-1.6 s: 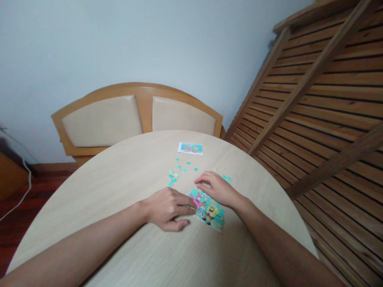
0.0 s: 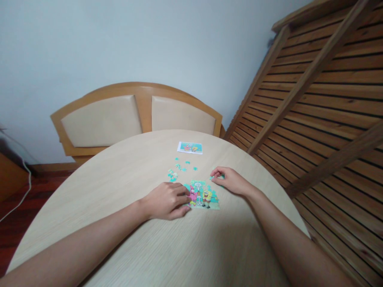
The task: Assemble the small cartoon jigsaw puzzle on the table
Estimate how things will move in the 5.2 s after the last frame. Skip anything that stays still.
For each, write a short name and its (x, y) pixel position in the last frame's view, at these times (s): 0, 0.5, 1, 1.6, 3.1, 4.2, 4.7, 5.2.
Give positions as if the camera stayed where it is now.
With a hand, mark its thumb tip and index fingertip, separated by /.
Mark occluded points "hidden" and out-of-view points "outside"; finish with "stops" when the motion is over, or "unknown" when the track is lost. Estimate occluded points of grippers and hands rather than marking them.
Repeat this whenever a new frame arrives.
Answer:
partly assembled cartoon jigsaw puzzle: (200, 195) (200, 195) (200, 195) (200, 195) (200, 195) (200, 195) (200, 195) (211, 206)
small turquoise jigsaw piece: (212, 178) (209, 182) (207, 182) (205, 183) (208, 182) (208, 181) (208, 180) (202, 183)
left hand: (190, 209)/(191, 204) (190, 208)/(191, 205) (189, 208)/(191, 203) (190, 208)/(191, 204) (189, 209)/(191, 204) (189, 209)/(191, 204) (189, 209)/(192, 205) (189, 213)/(201, 208)
right hand: (212, 180)/(211, 178) (209, 181)/(205, 179) (207, 184)/(205, 184) (205, 185)/(201, 186) (207, 184)/(207, 185) (209, 181)/(206, 181) (209, 180)/(206, 179) (202, 182)/(199, 182)

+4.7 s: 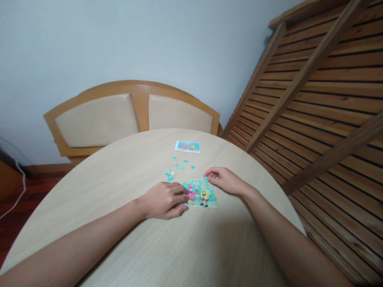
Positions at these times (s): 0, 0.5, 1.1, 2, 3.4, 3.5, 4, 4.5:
partly assembled cartoon jigsaw puzzle: (197, 194) (209, 204) (211, 206) (206, 202) (201, 196) stops
small turquoise jigsaw piece: (205, 179) (199, 182) (197, 184) (202, 180) (205, 183) stops
left hand: (186, 208)/(189, 203) (187, 212)/(198, 207) (188, 213)/(200, 208) (188, 213)/(198, 207) stops
right hand: (207, 178)/(203, 178) (199, 180)/(196, 181) (197, 182)/(194, 183) (201, 178)/(200, 179) (205, 186)/(204, 186) (205, 187)/(204, 186) (205, 188)/(204, 187) (207, 189)/(208, 192)

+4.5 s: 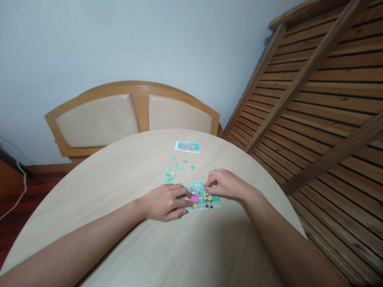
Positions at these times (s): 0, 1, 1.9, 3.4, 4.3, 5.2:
partly assembled cartoon jigsaw puzzle: (201, 196) (201, 196) (201, 196) (194, 188) stops
small turquoise jigsaw piece: hidden hidden hidden (211, 174) (210, 173) (194, 176)
left hand: (187, 212)/(196, 206) (173, 178)/(174, 169) (176, 180)/(181, 173) (183, 191)/(185, 193) (182, 190)/(184, 192) (183, 189)/(188, 185)
right hand: (207, 189)/(208, 193) (197, 186)/(191, 176) (210, 172)/(207, 168) (212, 176)/(210, 174) (209, 174)/(209, 175) (195, 179)/(193, 177)

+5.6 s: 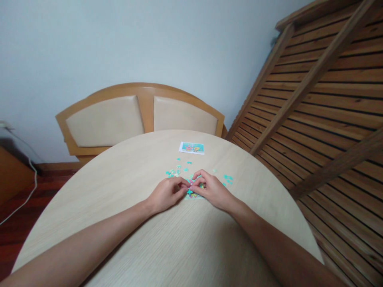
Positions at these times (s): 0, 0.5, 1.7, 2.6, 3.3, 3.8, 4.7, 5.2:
left hand: (186, 189)/(190, 189) (183, 187)/(188, 188) (184, 191)/(185, 189) (183, 191)/(185, 188) (182, 191)/(185, 188) (167, 179)/(168, 178) (165, 188)/(166, 188) (166, 176)/(170, 174)
right hand: (189, 188)/(192, 181) (190, 199)/(188, 189) (191, 198)/(190, 191) (191, 198)/(190, 191) (192, 198)/(190, 191) (213, 173)/(211, 173) (215, 176)/(213, 175) (214, 176)/(212, 176)

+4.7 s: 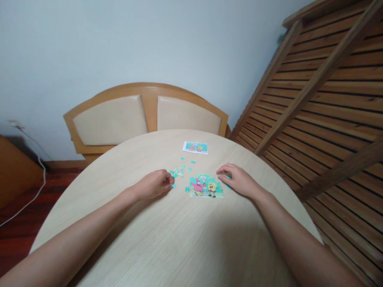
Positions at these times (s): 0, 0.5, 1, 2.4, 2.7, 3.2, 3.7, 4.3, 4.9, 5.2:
small turquoise jigsaw piece: (172, 172) (171, 172) (168, 175) (189, 185) (196, 186) (195, 185) (194, 183) (193, 189) stops
left hand: (169, 186)/(171, 187) (171, 175)/(174, 173) (166, 176)/(167, 177) (188, 183)/(188, 186) (195, 184)/(194, 187) (200, 205)/(206, 201) (193, 183)/(194, 185) (191, 187)/(194, 187) (193, 189)/(197, 188) (193, 190)/(195, 191)
right hand: (219, 176)/(217, 175) (219, 176)/(216, 175) (218, 177)/(215, 177) (202, 197)/(196, 187) (196, 186)/(194, 185) (209, 177)/(207, 175) (193, 187)/(197, 186) (199, 198)/(195, 188) stops

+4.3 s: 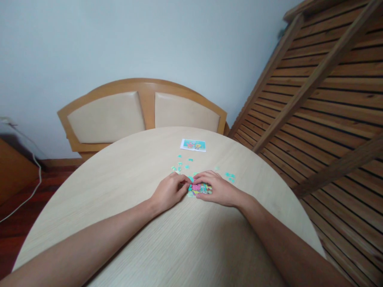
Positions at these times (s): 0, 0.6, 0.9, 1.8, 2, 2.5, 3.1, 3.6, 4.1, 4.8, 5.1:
left hand: (188, 185)/(191, 185) (190, 187)/(194, 186) (190, 188)/(192, 189) (192, 192)/(192, 191) (192, 192)/(192, 191) (182, 180)/(184, 175) (174, 177)/(179, 173) (183, 183)/(190, 170) (174, 173)/(176, 165) (179, 175)/(183, 172) (178, 175)/(180, 169)
right hand: (196, 197)/(192, 186) (196, 196)/(193, 186) (196, 198)/(192, 187) (231, 175)/(230, 176) (229, 173)/(229, 174) (215, 174)/(213, 171) (206, 187)/(203, 176) (206, 187)/(201, 175) (206, 187)/(202, 176) (206, 189)/(202, 179) (208, 192)/(203, 181)

